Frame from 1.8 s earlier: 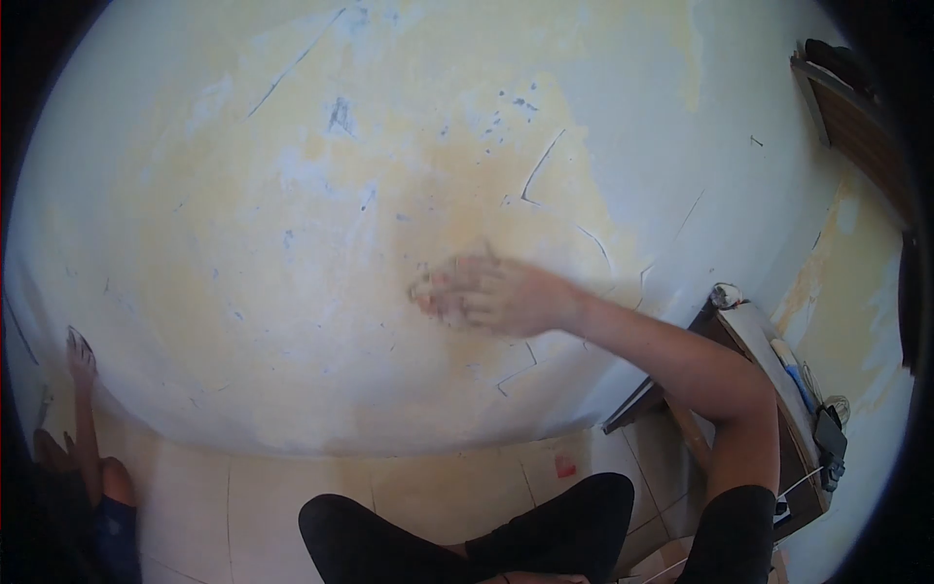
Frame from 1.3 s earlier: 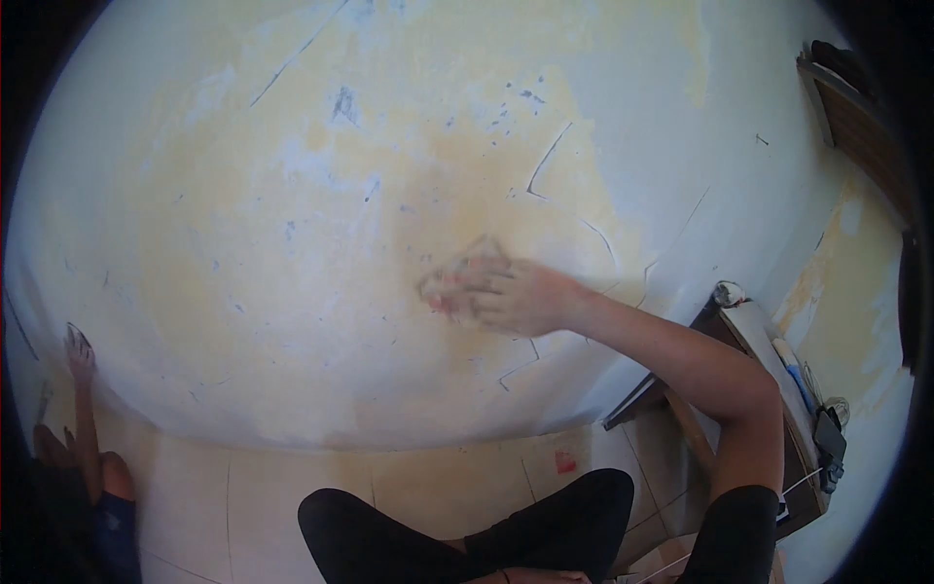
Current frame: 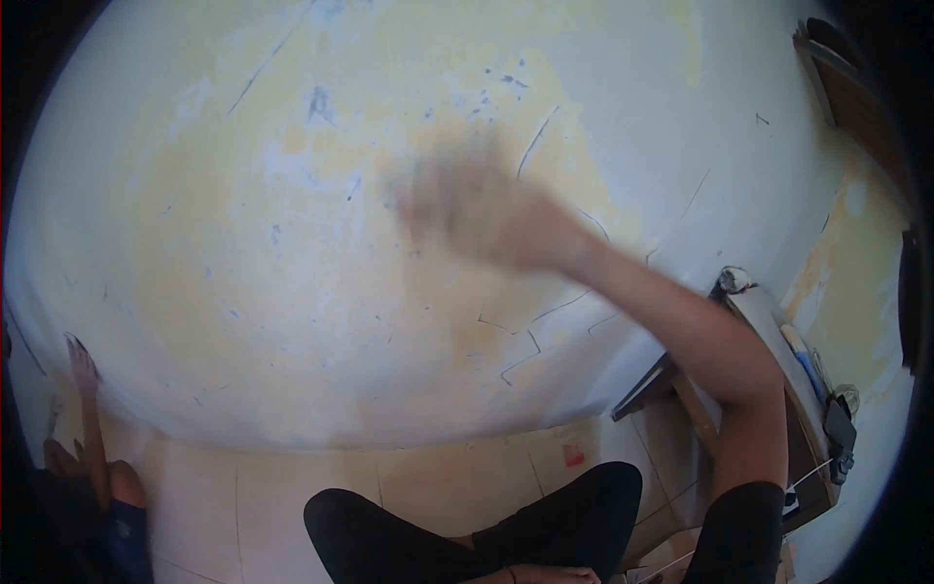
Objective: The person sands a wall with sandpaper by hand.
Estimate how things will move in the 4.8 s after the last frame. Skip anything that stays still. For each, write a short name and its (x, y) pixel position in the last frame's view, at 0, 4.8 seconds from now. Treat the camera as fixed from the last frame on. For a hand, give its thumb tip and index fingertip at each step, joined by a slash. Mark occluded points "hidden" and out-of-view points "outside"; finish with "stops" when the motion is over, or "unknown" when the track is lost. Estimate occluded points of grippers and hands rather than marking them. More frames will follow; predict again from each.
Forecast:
sheet of sandpaper: (445, 182) (500, 68)
right hand: (461, 226)/(420, 205) (507, 135)/(481, 84)

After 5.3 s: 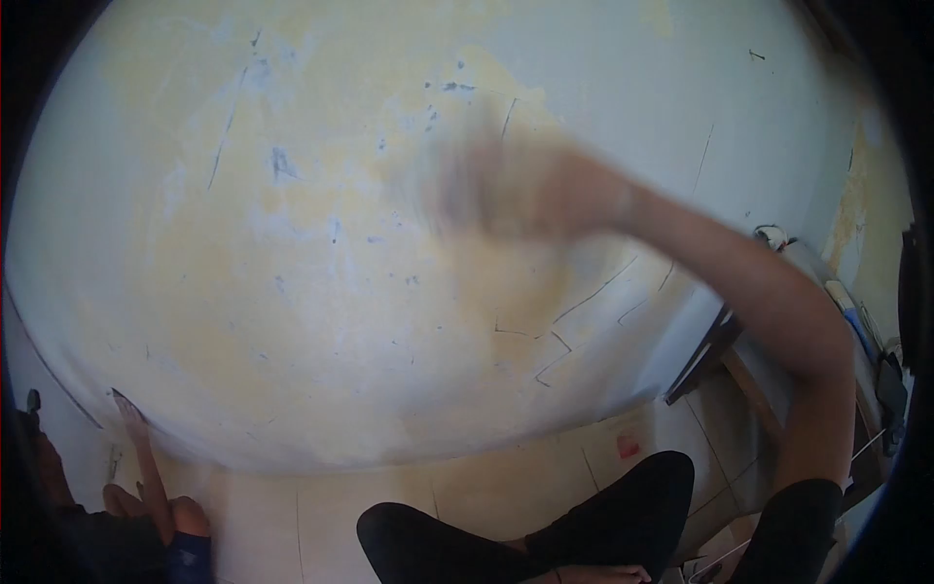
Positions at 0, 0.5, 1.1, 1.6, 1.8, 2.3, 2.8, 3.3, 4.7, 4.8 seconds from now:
sheet of sandpaper: (452, 172) (501, 283) (557, 180) (550, 229) (585, 56) (601, 66) (597, 106) (609, 96) (590, 204) (594, 146)
right hand: (493, 228)/(451, 196) (540, 316)/(502, 306) (579, 233)/(543, 210) (591, 263)/(557, 244) (602, 84)/(585, 28) (581, 119)/(582, 64) (573, 162)/(580, 106) (572, 146)/(589, 93) (560, 248)/(578, 200) (549, 195)/(576, 144)

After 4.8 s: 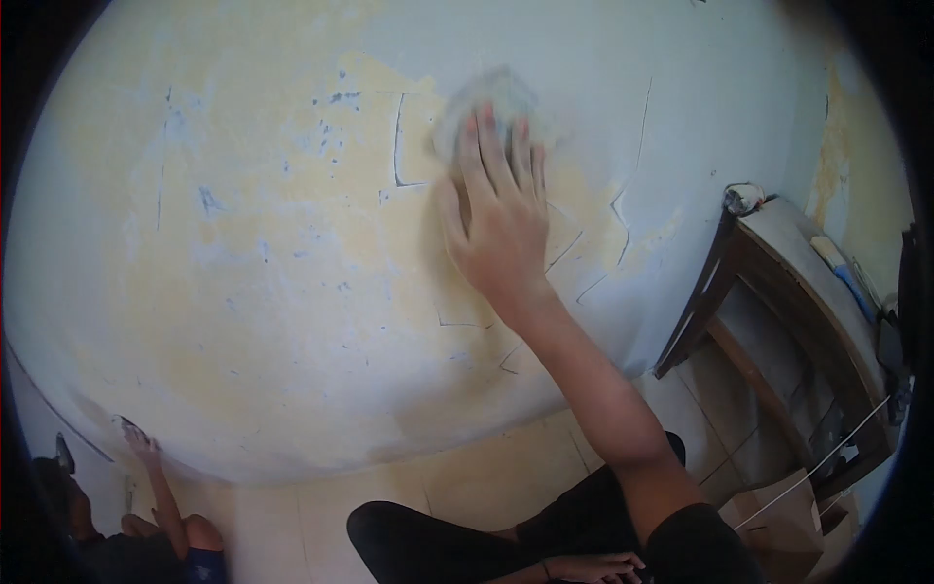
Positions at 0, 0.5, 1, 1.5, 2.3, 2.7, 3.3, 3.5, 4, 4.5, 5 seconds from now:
sheet of sandpaper: (493, 124) (514, 230) (518, 232) (503, 111) (498, 224) (490, 140) (493, 156) (489, 55) (495, 104) (482, 106) (497, 160)
left hand: (632, 568)/(643, 571) (587, 577)/(631, 565) (631, 565)/(638, 566) stops
right hand: (452, 184)/(472, 125) (473, 272)/(492, 220) (455, 297)/(483, 235) (434, 189)/(472, 121) (444, 291)/(465, 231) (437, 219)/(460, 150) (447, 223)/(465, 161) (444, 131)/(464, 64) (440, 183)/(468, 113) (436, 187)/(458, 113) (462, 237)/(476, 170)

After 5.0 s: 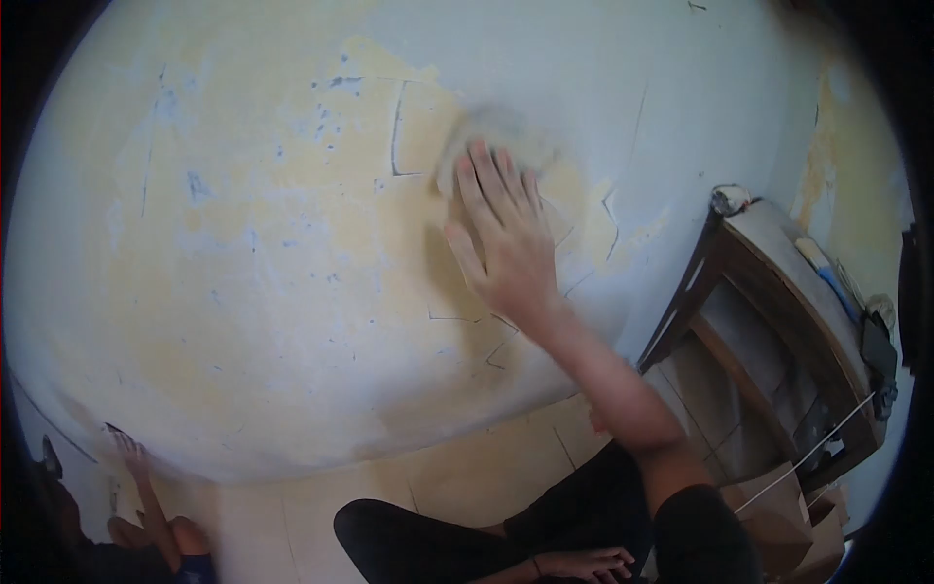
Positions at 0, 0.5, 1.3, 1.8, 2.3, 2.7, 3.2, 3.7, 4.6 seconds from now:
sheet of sandpaper: (496, 152) (547, 279) (623, 215) (552, 318) (524, 328) (592, 294) (597, 274) (555, 286) (484, 338)
left hand: (623, 562)/(634, 565) (626, 558)/(634, 559) (629, 542)/(632, 551) (638, 536)/(638, 551) (634, 541)/(636, 554) stops
right hand: (458, 229)/(475, 161) (510, 316)/(534, 273) (580, 253)/(612, 216) (513, 351)/(535, 313) (494, 373)/(506, 332) (549, 319)/(581, 290) (557, 306)/(583, 272) (519, 330)/(535, 291) (469, 385)/(478, 341)

